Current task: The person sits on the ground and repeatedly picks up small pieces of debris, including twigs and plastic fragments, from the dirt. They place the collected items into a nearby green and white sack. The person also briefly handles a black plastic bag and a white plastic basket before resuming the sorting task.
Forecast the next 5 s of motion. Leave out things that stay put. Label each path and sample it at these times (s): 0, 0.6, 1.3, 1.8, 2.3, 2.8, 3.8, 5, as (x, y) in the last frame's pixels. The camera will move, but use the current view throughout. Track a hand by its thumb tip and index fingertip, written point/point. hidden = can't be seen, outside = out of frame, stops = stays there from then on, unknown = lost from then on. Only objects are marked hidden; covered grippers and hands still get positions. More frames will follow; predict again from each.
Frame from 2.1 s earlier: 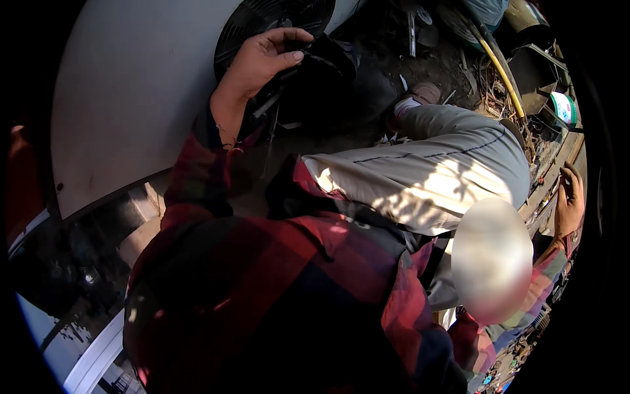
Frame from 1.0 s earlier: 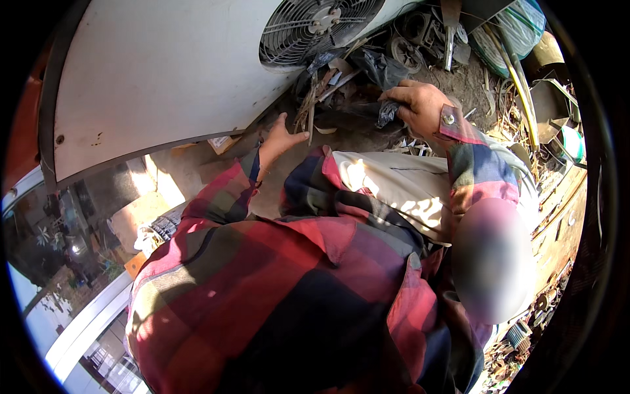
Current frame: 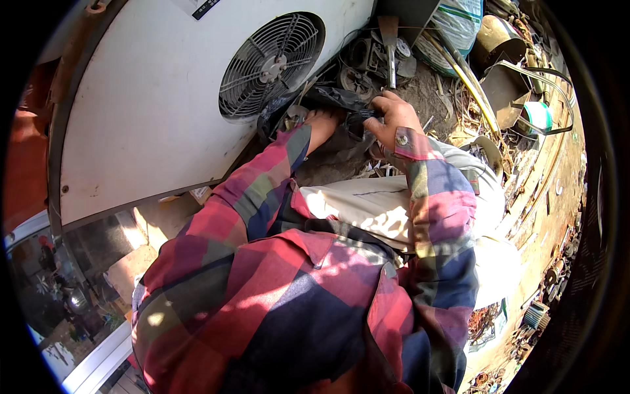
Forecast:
black plastic bag: (337, 126) (319, 127) (322, 113) (330, 118) (449, 91) (469, 112) (309, 138) hidden
rusty scraper with metal handle: (390, 47) (390, 47) (390, 47) (390, 47) hidden hidden hidden (429, 90)
left hand: (330, 129)/(341, 116) (266, 107)/(269, 104) (332, 78)/(331, 72) (268, 53)/(282, 47) unknown
right hand: (368, 123)/(372, 110) (367, 122)/(371, 112) (345, 137)/(343, 128) (404, 116)/(400, 115) (589, 123)/(580, 100) (581, 122)/(576, 103) (367, 65)/(357, 57) (546, 212)/(543, 203)

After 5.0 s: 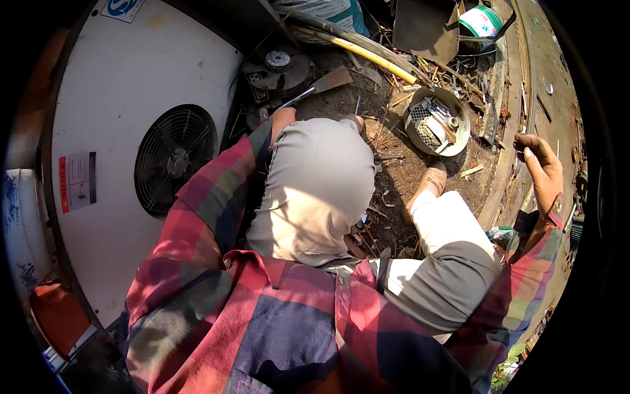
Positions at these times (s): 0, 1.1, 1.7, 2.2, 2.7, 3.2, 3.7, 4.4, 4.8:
rusty scraper with metal handle: (317, 88) (320, 87) (318, 86) (320, 82) (310, 79) (312, 76) (320, 79) (330, 82) (302, 81)
left hand: (297, 123)/(291, 117) (309, 91)/(316, 89) (306, 91)/(313, 90) (335, 111)/(339, 98) (293, 103)/(308, 89) (312, 79)/(311, 70) (338, 77)/(336, 78) (331, 94)/(326, 88) (329, 83)/(327, 83)
right hand: (527, 151)/(521, 139) (505, 162)/(501, 155) (495, 158)/(491, 151) (490, 149)/(486, 142) (493, 152)/(488, 143) (488, 149)/(483, 140) (488, 157)/(484, 143) (479, 153)/(473, 145) (477, 152)/(471, 146)

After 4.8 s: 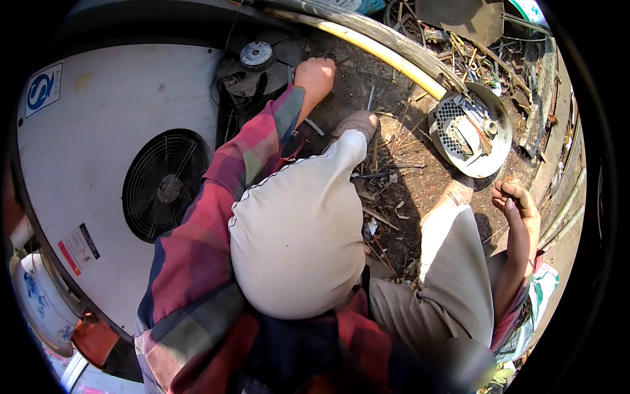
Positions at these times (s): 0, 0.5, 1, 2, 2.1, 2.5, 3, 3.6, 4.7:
rusty scraper with metal handle: (293, 73) (333, 61) (298, 89) stops
round white perforated basket: (471, 130) (471, 130) (467, 126) (446, 161) (450, 159) (441, 148) (441, 148) (483, 155) hidden
left hand: (328, 71)/(325, 71) (328, 68)/(324, 67) (327, 105)/(329, 103) (389, 290)/(420, 266) (382, 295)/(413, 274) (363, 301)/(396, 282) (356, 296)/(388, 273) (354, 305)/(387, 285) (323, 302)/(339, 287)
right hand: (507, 199)/(502, 184) (505, 198)/(499, 183) (503, 150)/(508, 137) (486, 169)/(480, 157) (488, 172)/(483, 161) (478, 170)/(479, 159) (478, 154)/(483, 148) (498, 198)/(500, 180) unknown

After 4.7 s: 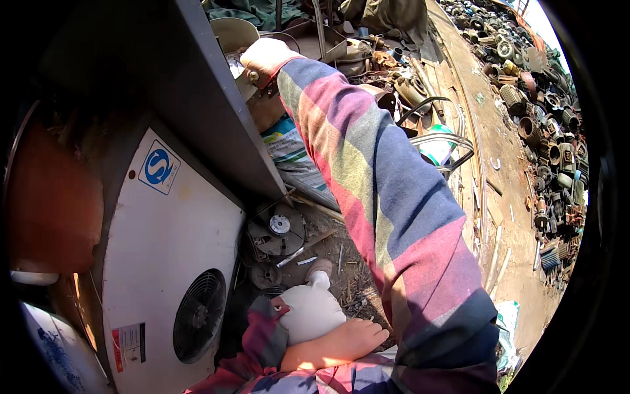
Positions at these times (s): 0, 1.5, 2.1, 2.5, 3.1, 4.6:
bunch of thin flat strips: hidden (429, 214) (408, 217) (406, 230) (412, 203) (369, 215)
left hand: (380, 347)/(386, 337) (412, 281)/(422, 266) (414, 284)/(420, 273) (410, 291)/(414, 277) (410, 288)/(414, 275) (415, 284)/(415, 273)
right hand: (264, 82)/(261, 70) (433, 210)/(432, 201) (409, 226)/(410, 223) (409, 235)/(406, 233) (411, 209)/(409, 208) (373, 221)/(374, 218)

